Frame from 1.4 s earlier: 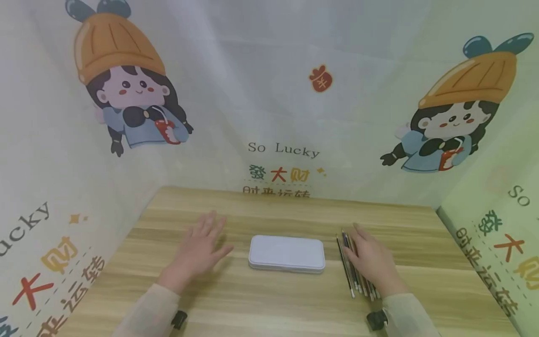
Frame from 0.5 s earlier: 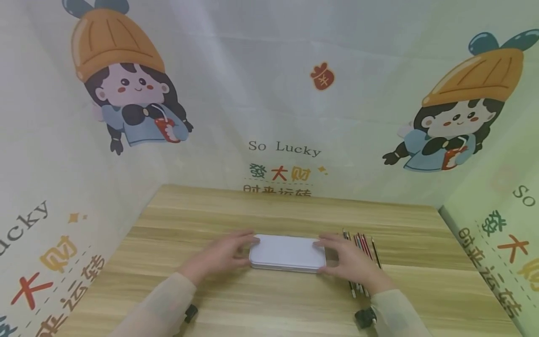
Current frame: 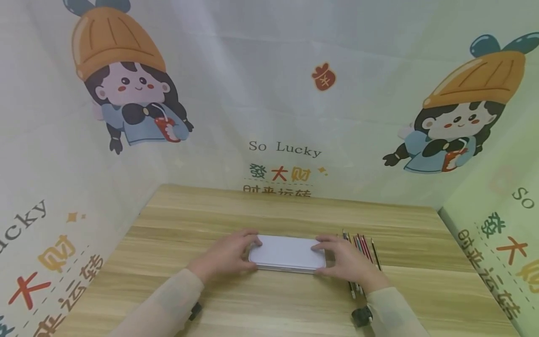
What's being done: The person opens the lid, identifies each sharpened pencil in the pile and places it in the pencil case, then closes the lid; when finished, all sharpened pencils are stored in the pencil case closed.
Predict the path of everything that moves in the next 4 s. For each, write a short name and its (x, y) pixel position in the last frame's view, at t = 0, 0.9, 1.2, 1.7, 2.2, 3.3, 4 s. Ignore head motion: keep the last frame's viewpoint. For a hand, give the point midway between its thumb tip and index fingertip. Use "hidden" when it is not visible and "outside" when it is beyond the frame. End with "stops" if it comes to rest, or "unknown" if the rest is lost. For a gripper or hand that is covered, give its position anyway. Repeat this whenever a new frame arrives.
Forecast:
right hand: (305, 254) (304, 254) (304, 253) (304, 253) (304, 252) (305, 246) (306, 236)

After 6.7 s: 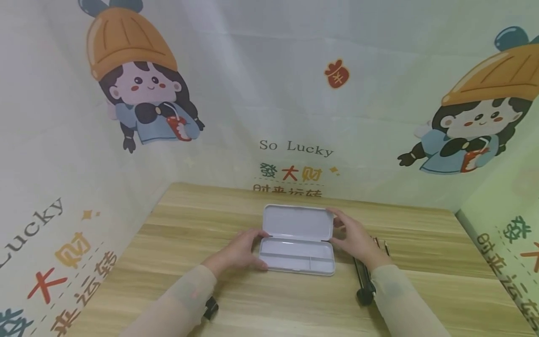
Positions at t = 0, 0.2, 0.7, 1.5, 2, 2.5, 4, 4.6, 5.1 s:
black sharpened pencil: hidden hidden hidden (395, 273) (395, 273) (395, 273) (399, 267) (384, 265) (364, 260)
right hand: (317, 220) (318, 220) (325, 219) (356, 229) (371, 241) (374, 250) (375, 248) (358, 242) (340, 246)

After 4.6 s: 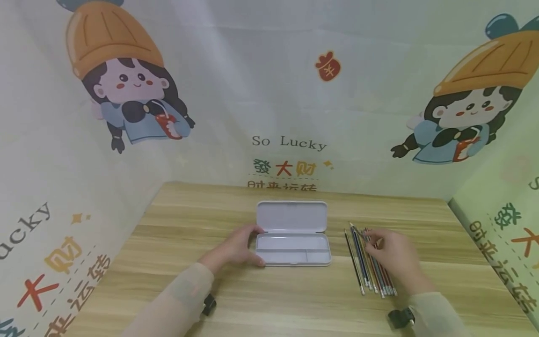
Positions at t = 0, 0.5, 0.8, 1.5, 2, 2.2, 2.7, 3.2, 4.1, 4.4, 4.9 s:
black sharpened pencil: (379, 257) (359, 253) (348, 251) (325, 245) (310, 241) (304, 241) (296, 243) (292, 245) stops
right hand: (353, 235) (336, 240) (328, 243) (306, 238) (292, 235) (287, 235) (279, 238) (276, 239) (303, 237) (316, 239) (334, 239)

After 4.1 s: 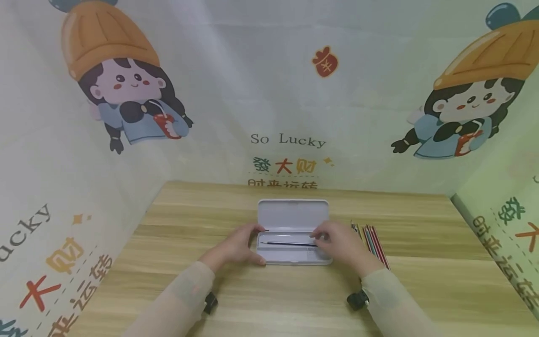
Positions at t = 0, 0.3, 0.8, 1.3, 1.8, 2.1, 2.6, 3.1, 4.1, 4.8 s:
pink sharpened pencil: hidden hidden hidden hidden (382, 259) (382, 259) (382, 259) (385, 258) (378, 255) (362, 249)
right hand: (304, 235) (316, 237) (335, 236) (355, 238) (362, 240) (362, 241) (363, 241) (362, 239) (355, 237) (340, 238)

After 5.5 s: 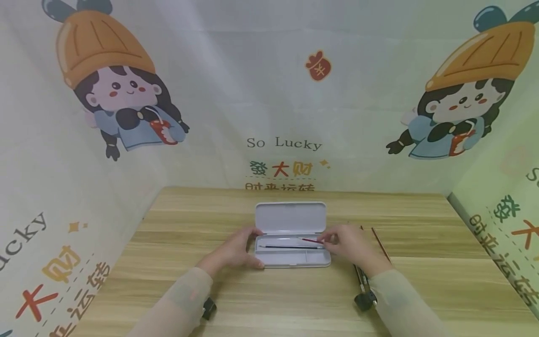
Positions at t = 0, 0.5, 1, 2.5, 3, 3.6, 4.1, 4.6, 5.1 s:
pink sharpened pencil: (331, 244) (318, 242) (306, 239) (291, 244) stops
right hand: (311, 238) (299, 236) (287, 235) (281, 237) (294, 237) (314, 237) (328, 239) (339, 240) (349, 243)

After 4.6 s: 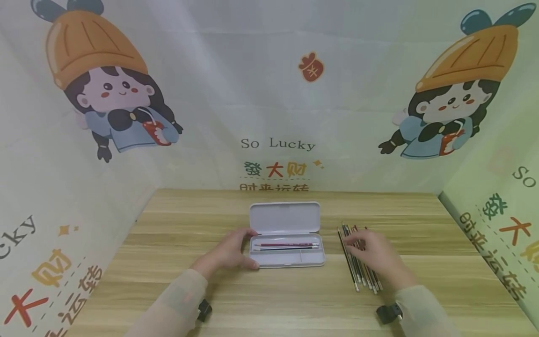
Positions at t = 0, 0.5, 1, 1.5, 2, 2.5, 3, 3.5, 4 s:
teal sharpened pencil: (365, 257) (365, 257) (365, 257) (368, 258) (374, 258) (374, 257) (368, 256) (357, 249) (343, 250)
right hand: (333, 239) (343, 242) (347, 244) (348, 243) (349, 243) (348, 240) (345, 240) (338, 240) (326, 242)

